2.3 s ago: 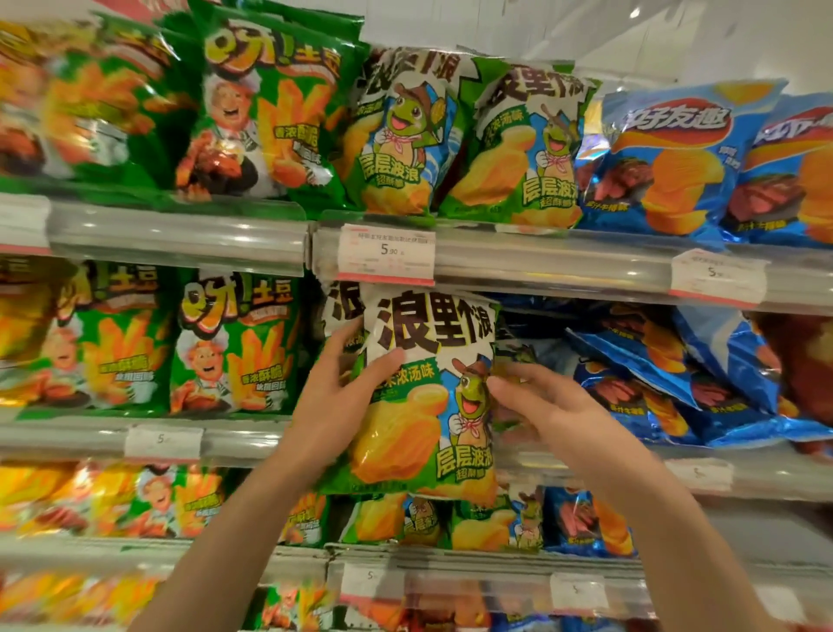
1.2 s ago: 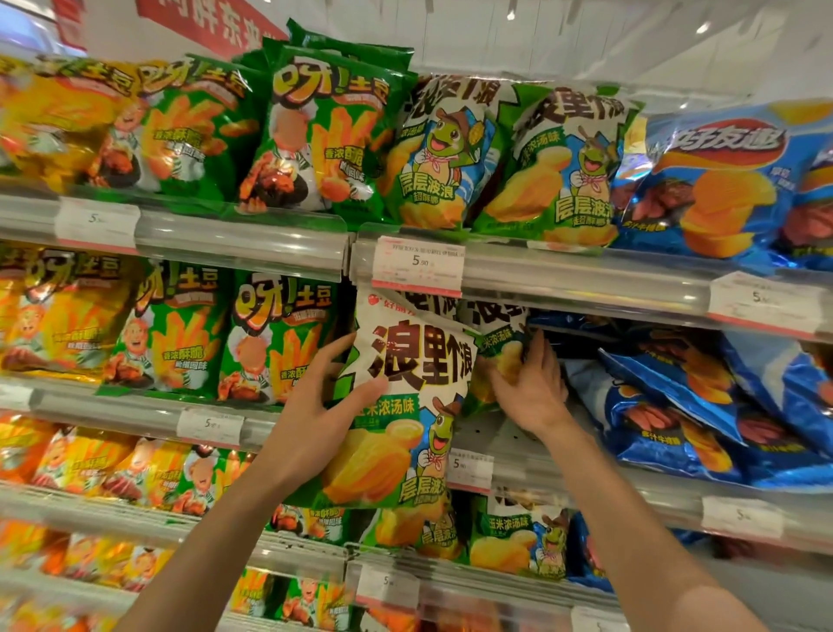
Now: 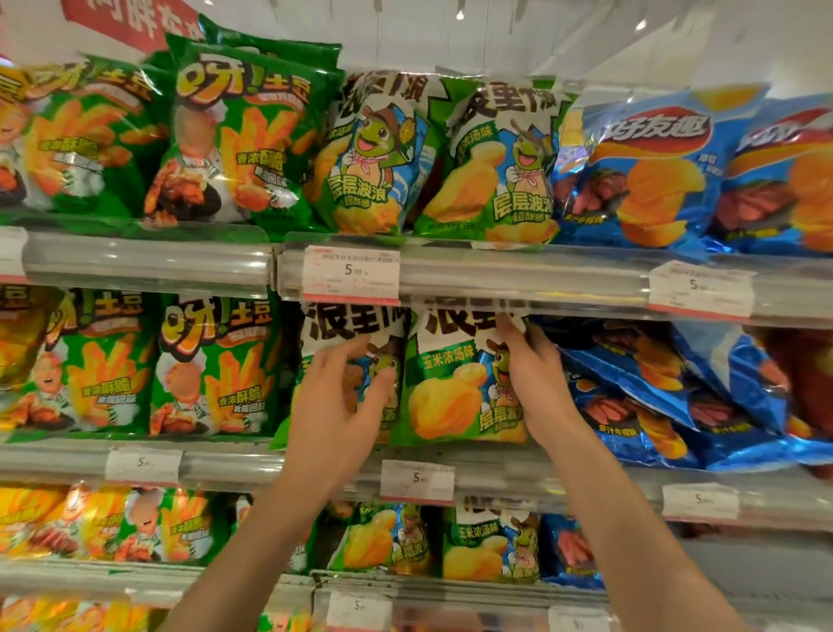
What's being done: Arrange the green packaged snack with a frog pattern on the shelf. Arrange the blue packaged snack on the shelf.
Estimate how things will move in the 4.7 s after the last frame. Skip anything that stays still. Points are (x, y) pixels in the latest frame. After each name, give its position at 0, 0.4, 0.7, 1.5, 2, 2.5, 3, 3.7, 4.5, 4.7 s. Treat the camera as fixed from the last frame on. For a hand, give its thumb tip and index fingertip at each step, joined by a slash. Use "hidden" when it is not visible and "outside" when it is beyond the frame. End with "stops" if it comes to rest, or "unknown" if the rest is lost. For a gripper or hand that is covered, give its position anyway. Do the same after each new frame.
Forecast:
blue chip bag: (630, 365) (630, 365) (630, 365) (630, 365) (630, 365) (630, 365) (643, 366) (629, 397) (558, 408) (518, 407)
blue chip bag: (618, 421) (618, 421) (618, 421) (618, 421) (618, 421) (618, 421) (618, 421) (618, 421) (618, 421) (598, 410)
left hand: (388, 369)/(369, 332) (376, 395)/(337, 338) (379, 400)/(338, 338) (323, 450)/(316, 417) (465, 485)/(459, 462) (618, 390)/(600, 366) (615, 356)/(578, 337) (634, 395)/(567, 361) (559, 383)/(506, 338) (520, 388)/(470, 340)
right hand: (503, 314)/(511, 314) (453, 371)/(525, 330) (426, 386)/(508, 336) (492, 483)/(495, 466) (643, 519)/(634, 509) (781, 426)/(787, 411) (720, 386)/(715, 363) (660, 375)/(664, 376) (626, 370)/(626, 353) (580, 388)/(612, 374)

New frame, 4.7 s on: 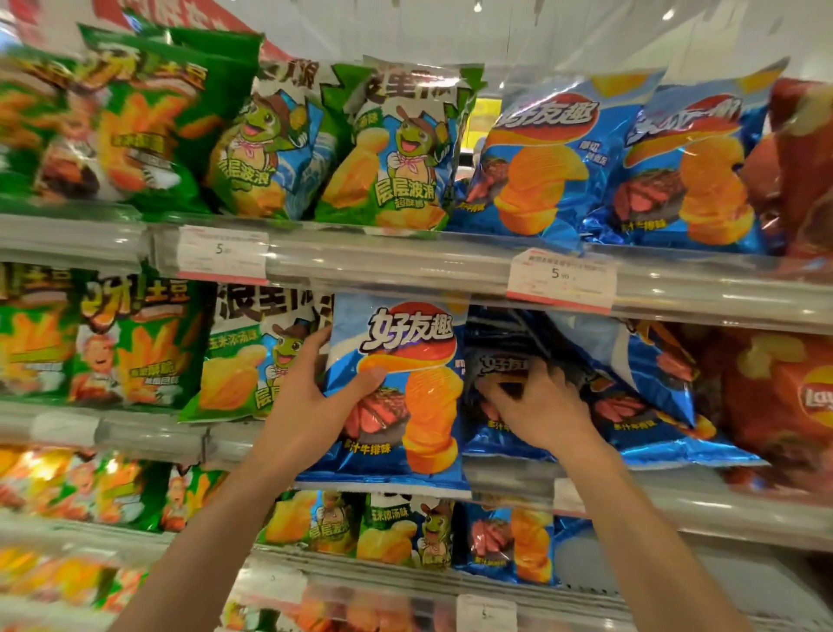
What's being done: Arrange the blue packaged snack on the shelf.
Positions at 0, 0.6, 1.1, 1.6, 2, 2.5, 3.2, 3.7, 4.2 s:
blue chip bag: (397, 391) (377, 388) (378, 389) (417, 391) (482, 376) (475, 373) (475, 364) stops
blue chip bag: (505, 401) (488, 356) (483, 355) (506, 362) hidden hidden hidden hidden hidden
left hand: (381, 370)/(349, 323) (357, 362)/(329, 322) (359, 364)/(329, 320) (398, 369)/(371, 328) (428, 362)/(411, 320) (397, 388)/(372, 336) (371, 395)/(368, 366) (525, 433)/(527, 411) (661, 360)/(588, 333)
right hand: (480, 378)/(528, 367) (480, 354)/(518, 318) (465, 372)/(512, 350) (501, 347)/(494, 351) (508, 333)/(522, 320) (451, 386)/(522, 336) (494, 402)/(507, 383) (700, 456)/(689, 451) (693, 399)/(687, 362)

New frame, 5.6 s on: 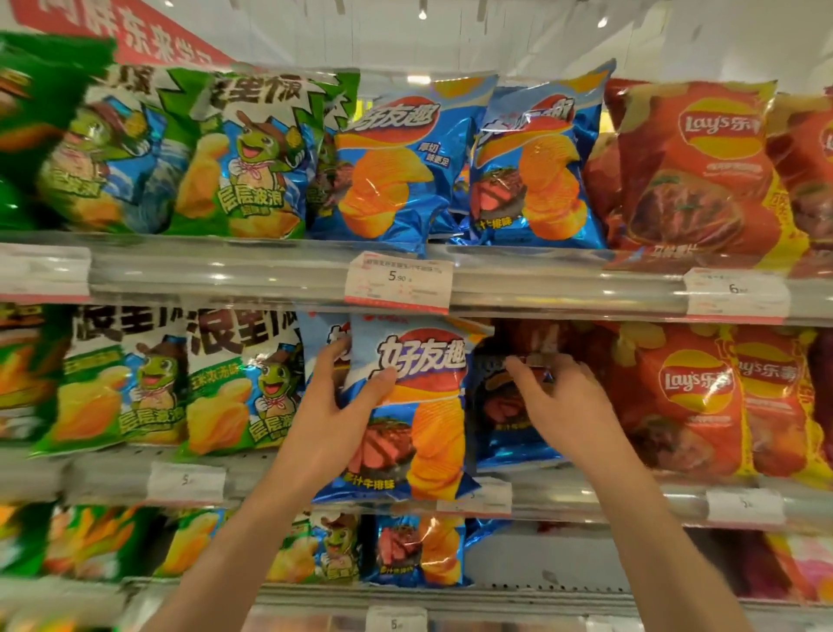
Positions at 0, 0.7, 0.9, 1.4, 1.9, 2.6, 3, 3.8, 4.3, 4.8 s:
blue chip bag: (406, 407) (365, 398) (367, 398) (422, 405) (497, 391) (503, 391) (503, 391) (493, 392) stops
blue chip bag: (518, 410) (475, 365) (462, 362) (489, 381) hidden hidden hidden hidden hidden hidden
left hand: (389, 370)/(358, 334) (341, 358)/(309, 323) (344, 357)/(312, 324) (403, 369)/(365, 333) (467, 423)/(451, 362) (463, 427)/(444, 384) (456, 483)/(438, 442) (473, 341)/(441, 328) (477, 342)/(465, 345) (470, 335)/(458, 342)
right hand: (510, 357)/(534, 363) (460, 349)/(508, 324) (456, 369)/(502, 335) (486, 365)/(480, 360) (508, 372)/(507, 366) (554, 424)/(561, 395) (626, 503)/(614, 478) (522, 337)/(518, 350) (529, 335)/(524, 340) (516, 332)/(519, 346)

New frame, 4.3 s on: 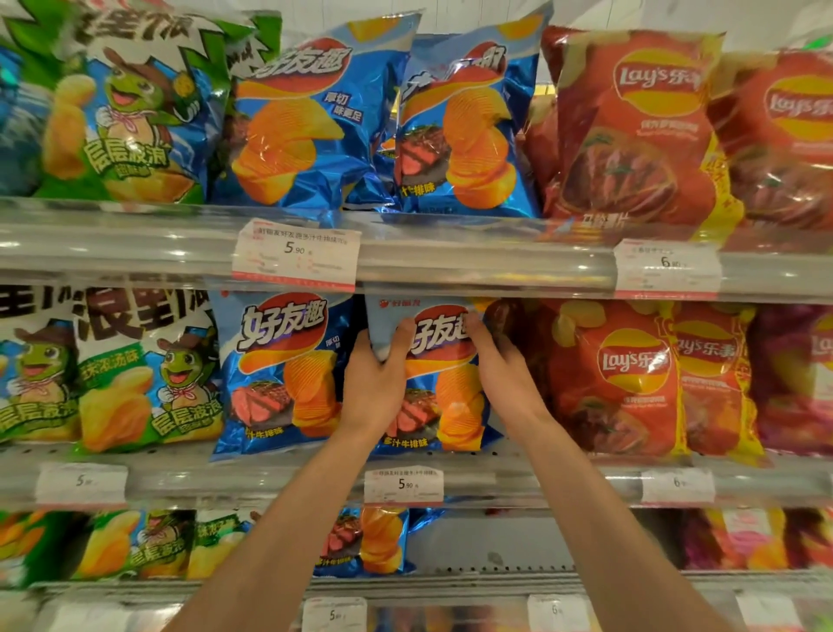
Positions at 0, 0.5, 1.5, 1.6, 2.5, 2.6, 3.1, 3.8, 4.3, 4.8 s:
blue chip bag: (282, 370) (282, 370) (282, 370) (282, 370) (282, 370) (282, 370) (282, 370) (284, 364) (302, 368) (319, 371)
blue chip bag: (428, 374) (427, 371) (441, 377) stops
left hand: (409, 323)/(400, 326) (403, 315)/(396, 322) (419, 329)/(385, 299) (420, 333)/(387, 299) (368, 428)/(366, 399) (343, 440)/(347, 416) (229, 404)/(230, 380) (257, 377)/(228, 330) (279, 311)/(248, 318) (291, 314)/(283, 314)
right hand: (464, 314)/(466, 320) (450, 312)/(463, 326) (471, 325)/(478, 332) (469, 325)/(494, 314) (523, 426)/(523, 408) (525, 438)/(521, 426) (414, 435)/(409, 420) (348, 346)/(369, 343) (302, 316)/(349, 325) (325, 320)/(385, 333)

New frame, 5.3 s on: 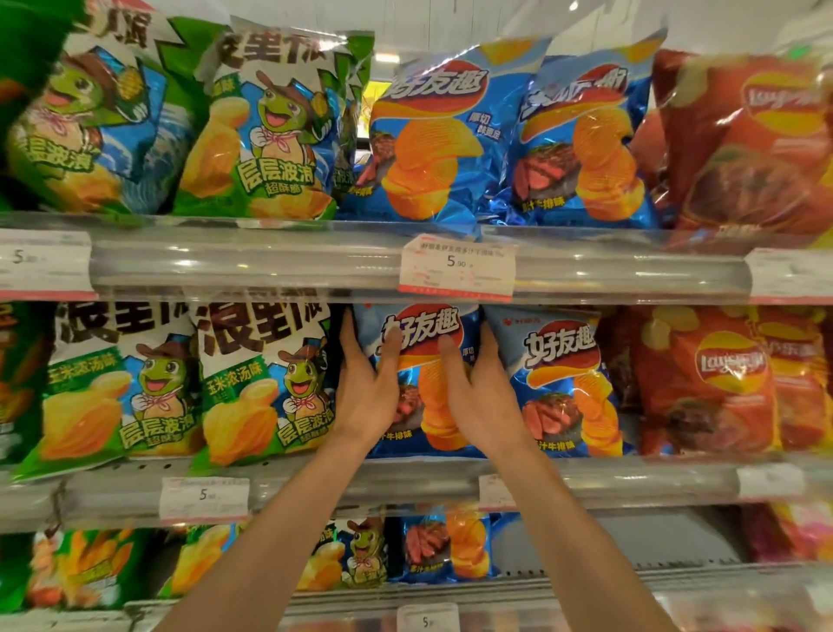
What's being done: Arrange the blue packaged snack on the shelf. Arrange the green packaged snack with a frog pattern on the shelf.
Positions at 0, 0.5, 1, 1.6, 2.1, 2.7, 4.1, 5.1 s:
green frog snack bag: (264, 382) (264, 382) (264, 382) (264, 382) (264, 382) (264, 382) (290, 379) (293, 380)
left hand: (396, 327)/(349, 304) (449, 373)/(401, 310) (448, 373)/(397, 314) (424, 402)/(398, 338) (292, 486)/(296, 450) (183, 434)/(169, 389) (264, 338)/(219, 302) (269, 357)/(252, 308)
right hand: (443, 338)/(467, 315) (513, 371)/(555, 331) (506, 380)/(543, 335) (513, 449)/(524, 429) (444, 514)/(439, 501) (335, 448)/(339, 430) (304, 338)/(341, 334) (313, 387)/(326, 334)

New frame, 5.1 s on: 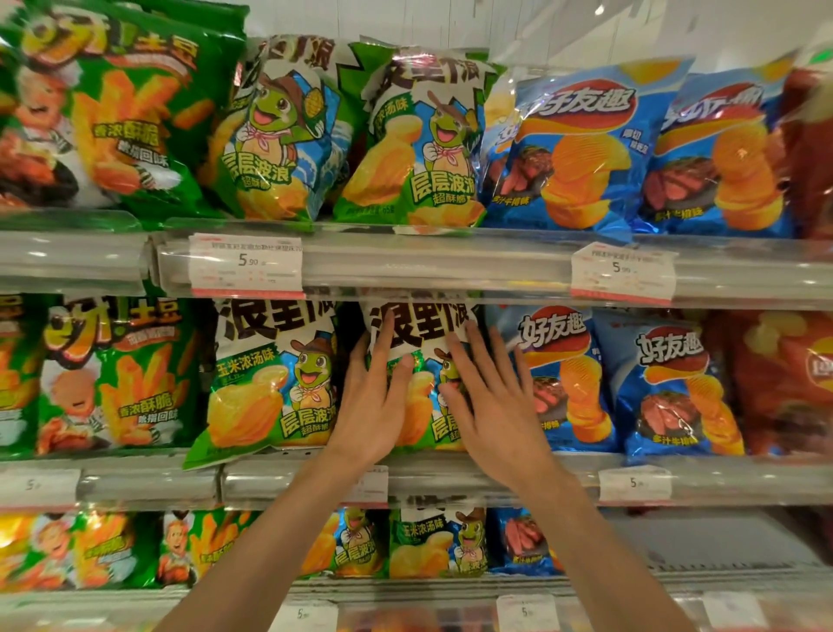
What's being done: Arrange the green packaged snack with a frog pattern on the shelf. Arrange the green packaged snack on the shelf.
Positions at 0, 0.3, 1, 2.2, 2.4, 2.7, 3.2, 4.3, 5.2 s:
green frog snack bag: (271, 378) (271, 378) (271, 378) (285, 373) (284, 374) (282, 370) (276, 372) (289, 370) (289, 370)
left hand: (408, 353)/(391, 307) (407, 361)/(377, 311) (268, 472)/(270, 446) (239, 309)/(234, 301) (239, 313)/(230, 303) (231, 306)/(221, 277) (246, 335)/(219, 300) (213, 404)/(213, 356) outside
right hand: (447, 382)/(453, 333) (449, 385)/(465, 339) (446, 487)/(440, 478) (282, 323)/(338, 313) (285, 323)/(348, 312) (311, 305)/(353, 290) (339, 350)/(364, 319) (365, 407)/(381, 392) (240, 509)/(231, 500)

